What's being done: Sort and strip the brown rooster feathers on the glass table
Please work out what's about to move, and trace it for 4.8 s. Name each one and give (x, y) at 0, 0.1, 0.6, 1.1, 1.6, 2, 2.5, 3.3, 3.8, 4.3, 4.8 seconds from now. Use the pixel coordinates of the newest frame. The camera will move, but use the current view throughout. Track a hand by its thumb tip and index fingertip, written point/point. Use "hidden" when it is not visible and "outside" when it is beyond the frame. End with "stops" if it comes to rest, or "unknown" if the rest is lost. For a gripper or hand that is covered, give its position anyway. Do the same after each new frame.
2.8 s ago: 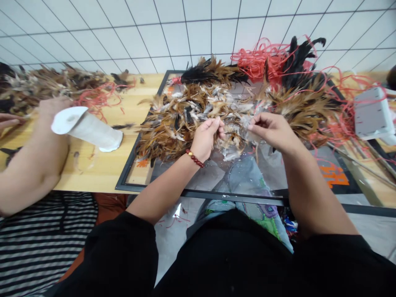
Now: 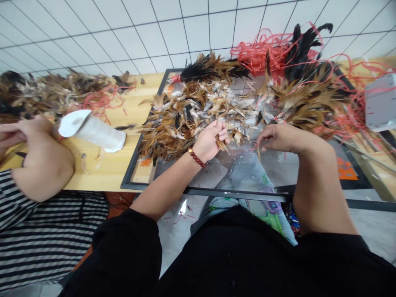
small bunch of brown feathers: (222, 142) (221, 142) (220, 142) (222, 141) (224, 139) (223, 136) (225, 143) (223, 143) (227, 141) (228, 131) (230, 133)
blue thread snips: (290, 138) (290, 138) (290, 138) (290, 138) (290, 138) (290, 138) (290, 138) (289, 139) (289, 139) (244, 127) (242, 131)
single brown feather: hidden (259, 154) (257, 156) (233, 132) (229, 133) (225, 133) hidden hidden hidden hidden hidden
left hand: (223, 120)/(224, 126) (223, 121)/(223, 127) (222, 121)/(221, 126) (225, 118)/(226, 128) (229, 117)/(230, 126) (227, 115)/(226, 126) (233, 122)/(232, 130) (231, 121)/(227, 132) (233, 125)/(231, 136) (231, 123)/(232, 132) (236, 127)/(235, 134)

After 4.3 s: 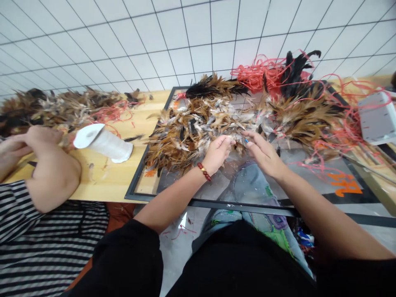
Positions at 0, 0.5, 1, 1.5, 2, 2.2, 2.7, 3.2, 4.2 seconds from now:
small bunch of brown feathers: (230, 144) (232, 145) (233, 145) (223, 148) (221, 148) (221, 147) (218, 145) (223, 140) (230, 145)
blue thread snips: (245, 141) (244, 145) (246, 144) (280, 142) hidden hidden hidden (293, 150) (293, 150)
single brown feather: hidden hidden hidden hidden hidden hidden (247, 144) (239, 148) (235, 146)
left hand: (233, 136)/(234, 144) (238, 140)/(237, 147) (237, 138)/(237, 146) (224, 131)/(224, 140) (222, 131)/(223, 139) (221, 132)/(222, 139) (217, 130)/(219, 138) (226, 132)/(227, 141) (233, 137)/(230, 147)
right hand: (246, 143)/(239, 135) (245, 146)/(235, 145) (245, 145)/(236, 143) (283, 144)/(282, 137) (252, 126)/(251, 127) (251, 125)/(249, 125) (250, 146)/(248, 146) (245, 149)/(242, 152) (231, 148)/(237, 149)

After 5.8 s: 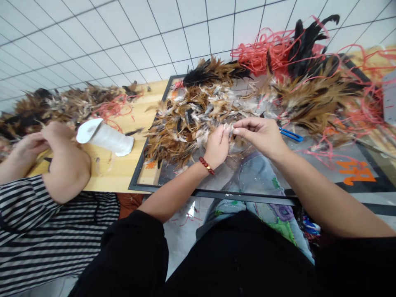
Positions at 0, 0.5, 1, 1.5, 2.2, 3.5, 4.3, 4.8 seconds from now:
small bunch of brown feathers: (228, 134) (229, 135) (231, 140) (230, 147) (229, 148) (219, 141) stops
left hand: (232, 125)/(229, 138) (233, 127)/(229, 139) (240, 126)/(236, 141) (238, 124)/(236, 140) (244, 129)/(236, 143) (220, 118)/(221, 128) (219, 120)/(220, 126) (218, 121)/(220, 127)
right hand: (232, 132)/(233, 128) (233, 133)/(233, 134) (234, 128)/(235, 129) (238, 128)/(228, 123) (236, 130)/(229, 127) (250, 123)/(243, 119) (250, 116)/(248, 115) (244, 125)/(241, 125)

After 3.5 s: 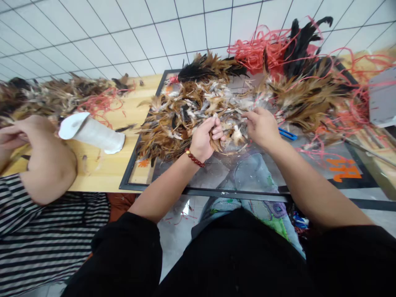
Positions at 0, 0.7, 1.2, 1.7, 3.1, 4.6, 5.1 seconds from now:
small bunch of brown feathers: (215, 139) (214, 137) (214, 137) hidden (224, 130) stops
right hand: (246, 121)/(239, 117) (246, 114)/(244, 112) (240, 123)/(237, 123) (235, 128)/(230, 130) (237, 118)/(239, 124) (247, 118)/(246, 118) (244, 119)/(244, 119)

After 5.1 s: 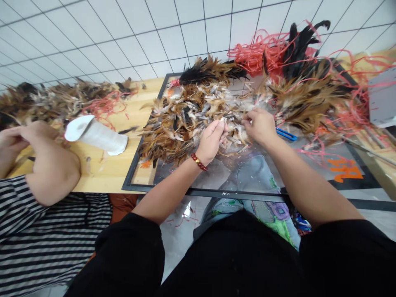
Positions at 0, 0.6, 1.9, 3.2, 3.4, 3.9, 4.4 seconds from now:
small bunch of brown feathers: (223, 130) (220, 128) (210, 130) (211, 133) (211, 134) stops
single dark brown feather: (241, 120) (238, 118) (239, 115) (246, 113) (245, 113) hidden hidden
single brown feather: hidden hidden hidden hidden hidden (247, 133) (244, 125)
left hand: (226, 118)/(226, 131) (220, 114)/(223, 127) (207, 108)/(211, 120) (209, 116)/(210, 122) stops
right hand: (245, 121)/(244, 121) (246, 117)/(240, 121) (242, 120)/(240, 125) (251, 117)/(248, 117) (254, 119)/(251, 113) (253, 135)/(246, 136) (248, 118)/(252, 122)

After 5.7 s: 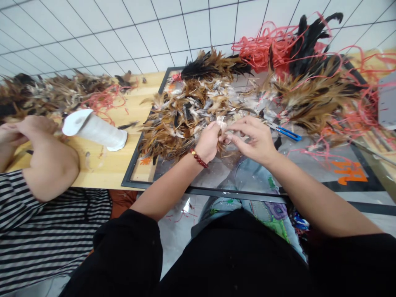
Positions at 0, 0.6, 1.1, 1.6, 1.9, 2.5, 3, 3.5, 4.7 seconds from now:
small bunch of brown feathers: (221, 134) (230, 134) (230, 143) (225, 142) (226, 140) (217, 133) (227, 135) (227, 132) (229, 136)
single brown feather: (226, 132) (235, 126) hidden hidden hidden hidden hidden hidden hidden
single brown feather: hidden hidden hidden hidden hidden (244, 147) (246, 122) (239, 124) (237, 125)
left hand: (224, 123)/(224, 126) (236, 123)/(236, 133) (245, 124)/(237, 138) (234, 121)/(232, 134) (233, 119)/(231, 132) (220, 112)/(221, 124) (235, 124)/(233, 136) (234, 119)/(231, 132) (238, 121)/(235, 134)
right hand: (230, 136)/(225, 132) (235, 123)/(236, 125) (239, 129)/(233, 125) (243, 119)/(235, 115) (239, 127)/(228, 115) (248, 146)/(247, 149) (250, 123)/(247, 124) (239, 123)/(240, 127) (242, 119)/(244, 124)

